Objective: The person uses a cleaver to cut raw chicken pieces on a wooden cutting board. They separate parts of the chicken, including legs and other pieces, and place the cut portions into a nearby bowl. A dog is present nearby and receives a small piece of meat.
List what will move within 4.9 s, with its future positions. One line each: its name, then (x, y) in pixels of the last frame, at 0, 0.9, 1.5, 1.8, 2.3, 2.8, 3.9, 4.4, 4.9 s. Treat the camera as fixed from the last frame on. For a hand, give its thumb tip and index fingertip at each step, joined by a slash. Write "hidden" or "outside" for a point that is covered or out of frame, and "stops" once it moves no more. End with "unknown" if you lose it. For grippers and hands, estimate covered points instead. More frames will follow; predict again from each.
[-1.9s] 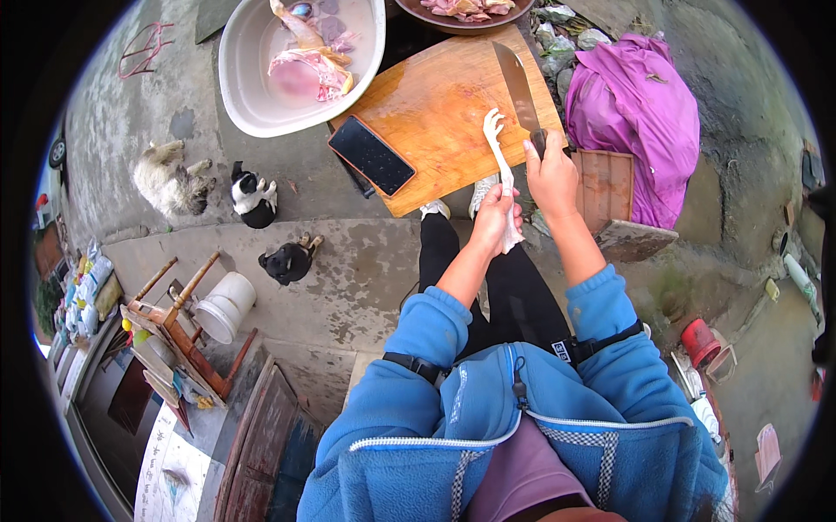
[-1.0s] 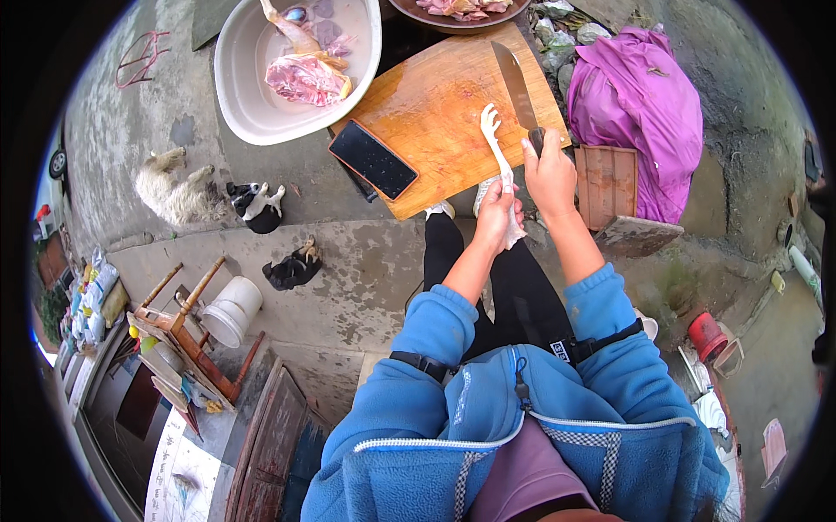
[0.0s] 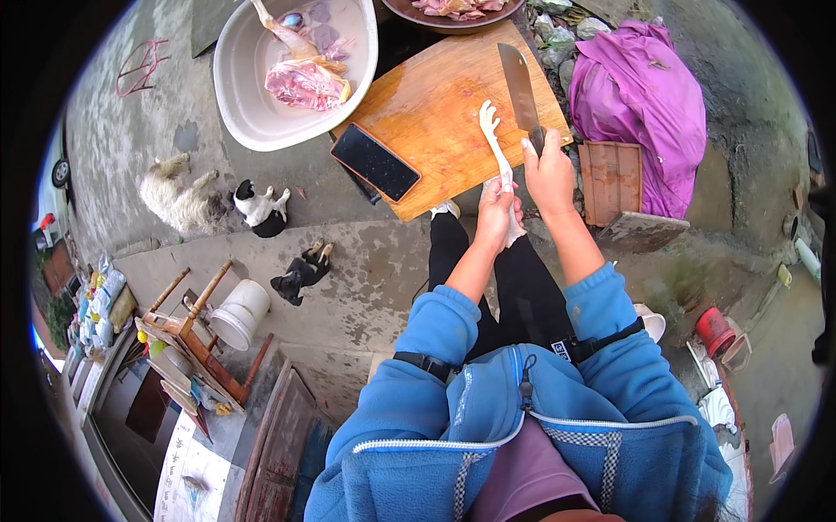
steel cleaver with dark handle: (520, 91) (547, 113) (509, 104) (493, 100) (488, 90) (499, 70) (492, 87) (555, 96) (581, 103)
raw chicken leg: (506, 175) (484, 166) (489, 165) (489, 164) (490, 163) (490, 161) (473, 173) (447, 99) (469, 138)
chicken toes piece: hidden hidden hidden hidden hidden hidden (489, 111) (482, 97) (485, 22)
left hand: (511, 188)/(515, 186) (480, 165)/(495, 172) (487, 174)/(499, 180) (488, 171)/(497, 181) (488, 170)/(495, 182) (486, 168)/(493, 180) (475, 179)/(486, 188) (486, 118)/(481, 94) (490, 23)/(465, 16)
right hand: (525, 143)/(541, 135) (565, 165)/(576, 154) (533, 153)/(546, 138) (518, 144)/(533, 132) (511, 143)/(526, 129) (511, 139)/(529, 129) (514, 130)/(530, 123) (562, 144)/(576, 137) (583, 150)/(597, 143)

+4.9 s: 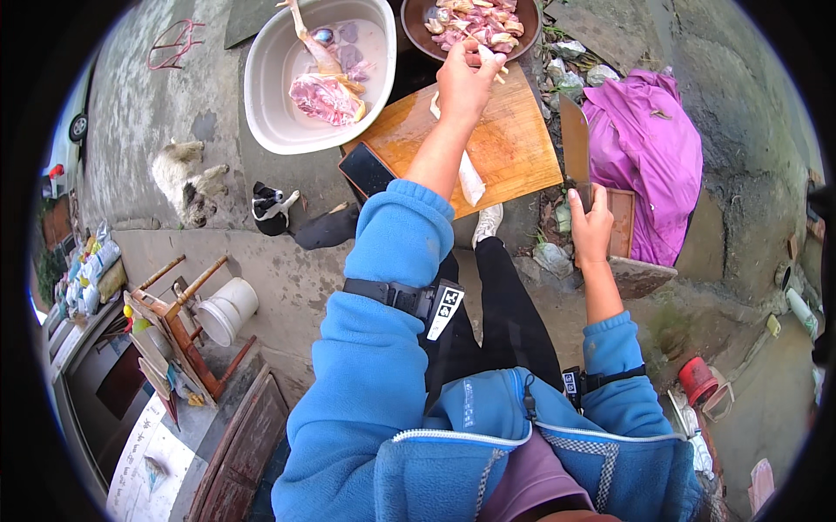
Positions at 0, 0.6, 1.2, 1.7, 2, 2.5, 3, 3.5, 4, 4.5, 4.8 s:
steel cleaver with dark handle: (575, 146) (540, 135) (487, 125) (479, 132) (481, 134) (469, 126) (484, 126) (475, 124) (464, 138) (489, 127) (462, 133)
raw chicken leg: (466, 170) (476, 154) (482, 189) (486, 192) (487, 192) (485, 188) (485, 184) (476, 180) stops
left hand: (498, 64)/(478, 55) (482, 188)/(465, 163) (480, 200)/(491, 210) (486, 202)/(496, 209) (485, 201)/(495, 211) (481, 198)/(495, 208) (472, 192)/(497, 203) (482, 193)/(472, 200) stops
right hand: (572, 190)/(586, 185) (548, 185)/(561, 178) (505, 172)/(521, 161) (501, 178)/(518, 171) (499, 172)/(519, 166) (491, 169)/(511, 159) (503, 173)/(519, 164) (494, 174)/(514, 169) (484, 175)/(504, 171) (499, 165)/(511, 163) (483, 176)/(499, 166)

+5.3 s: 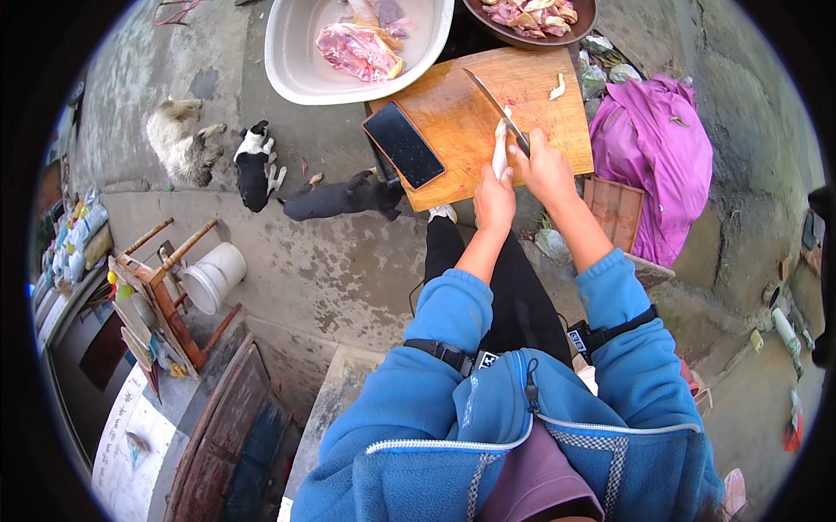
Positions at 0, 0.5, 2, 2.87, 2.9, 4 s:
steel cleaver with dark handle: (495, 106) (524, 75) (617, 158) (594, 154) (593, 154) (528, 124)
raw chicken leg: (499, 154) (503, 152) (491, 116) (493, 144) (497, 143) (512, 143)
left hand: (509, 171)/(495, 177) (511, 170)/(497, 177) (548, 87)/(542, 86) (493, 124)/(501, 120) (494, 123)/(501, 121) (508, 155)/(495, 161)
right hand: (510, 147)/(531, 143) (523, 144)/(541, 139) (613, 200)/(619, 199) (596, 200)/(605, 197) (595, 200)/(604, 197) (542, 170)/(559, 168)

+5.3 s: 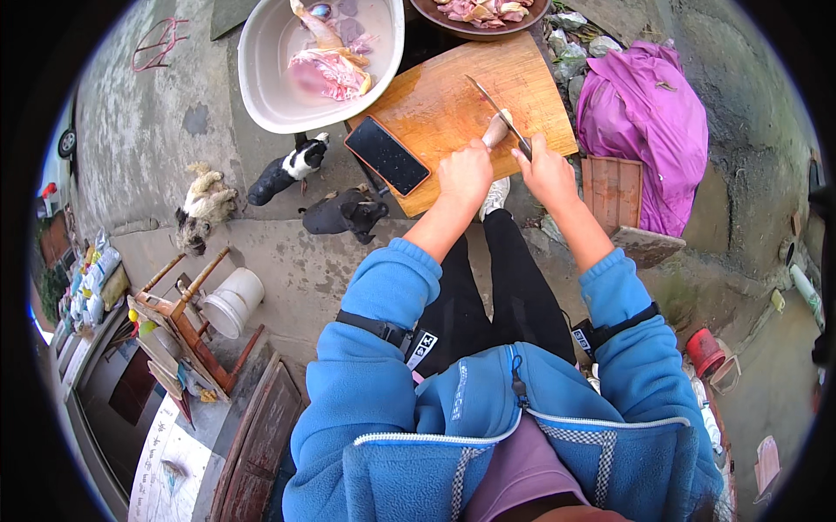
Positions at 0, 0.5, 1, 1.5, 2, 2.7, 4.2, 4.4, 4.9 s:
steel cleaver with dark handle: (498, 111) (500, 112) (512, 95) (552, 91) (592, 126) (610, 197) (582, 266) (583, 268) hidden
raw chicken leg: (494, 133) (492, 134) (478, 136) (481, 137) (480, 134) (479, 146) stops
small chicken joint scrap: hidden (522, 130) hidden hidden hidden hidden (315, 398) (353, 389) (375, 382)
left hand: (487, 150)/(473, 156) (484, 152)/(469, 157) (476, 157)/(476, 161) (480, 159)/(472, 166) (483, 155)/(470, 152) (392, 413)/(394, 413) (321, 390)/(322, 386) (352, 382)/(354, 380) (377, 376)/(380, 374)
right hand: (514, 149)/(534, 146) (514, 149)/(534, 145) (526, 141)/(540, 137) (562, 139)/(569, 133) (601, 175)/(606, 167) (625, 229)/(631, 222) (588, 287)/(600, 284) (590, 288)/(602, 283) (607, 267)/(617, 262)

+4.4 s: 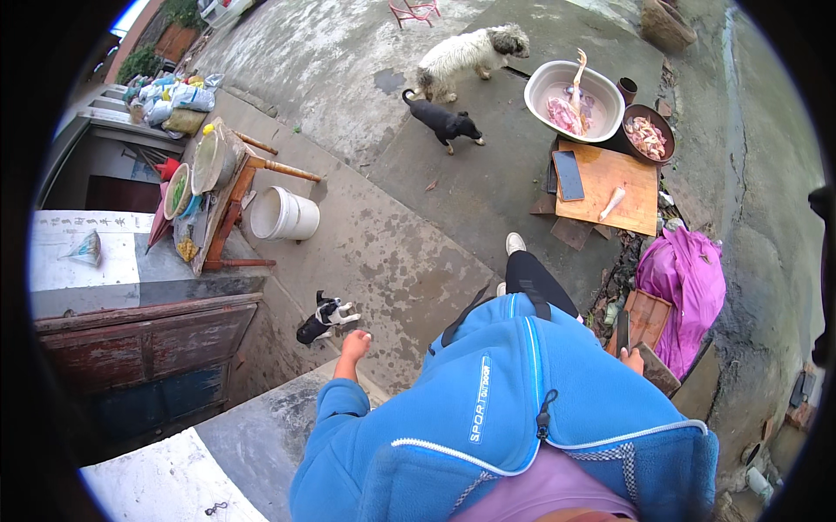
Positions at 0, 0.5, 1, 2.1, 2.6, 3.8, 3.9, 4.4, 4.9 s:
steel cleaver with dark handle: (623, 331) hidden hidden (489, 33) (516, 22) (452, 359) (471, 369) (576, 298) (646, 232)
small chicken joint scrap: (367, 335) (398, 342) hidden hidden hidden hidden hidden hidden hidden
left hand: (366, 333)/(366, 335) (399, 341)/(399, 344) (327, 428)/(329, 432) (292, 91)/(286, 94) (342, 119)/(340, 126) (428, 153)/(430, 150) (454, 157)/(456, 154) (598, 219)/(593, 212) (606, 212)/(601, 205)
right hand: (624, 347)/(631, 351) (638, 341)/(644, 344) (638, 279)/(647, 278) (496, 43)/(504, 43) (520, 32)/(527, 33) (424, 357)/(430, 367) (441, 366)/(446, 375) (551, 313)/(559, 320) (640, 256)/(647, 257)

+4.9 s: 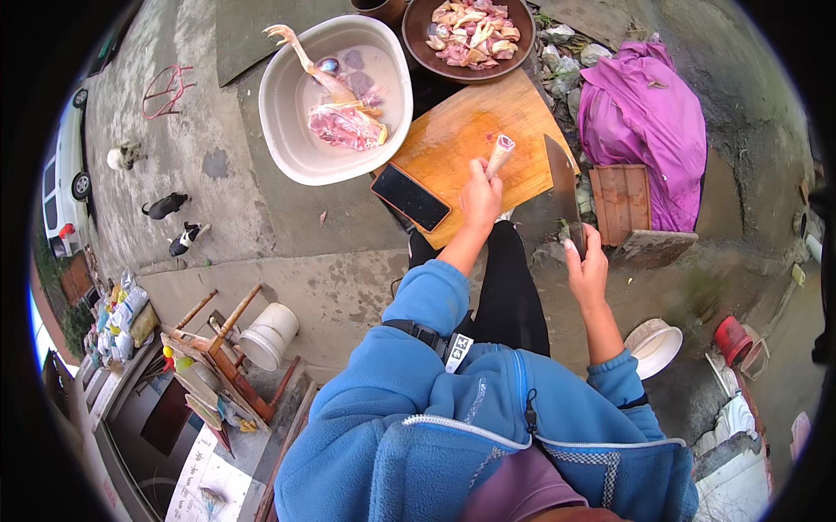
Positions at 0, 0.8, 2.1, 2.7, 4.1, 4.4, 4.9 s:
steel cleaver with dark handle: (563, 187) (496, 148) (488, 138) (490, 137) (484, 141) (492, 138) (492, 151)
raw chicken leg: (499, 155) (490, 162) (492, 161) (491, 161) (487, 168) stops
left hand: (494, 174)/(483, 168) (501, 176)/(492, 189) (505, 177)/(494, 189) (504, 177)/(494, 190) (493, 180)/(492, 189) (489, 179)/(496, 190) (489, 186)/(493, 198)
right hand: (568, 239)/(580, 225) (527, 187)/(537, 170) (509, 176)/(523, 164) (510, 177)/(527, 169) (514, 177)/(525, 164) (519, 169)/(529, 156) (521, 186)/(532, 174)

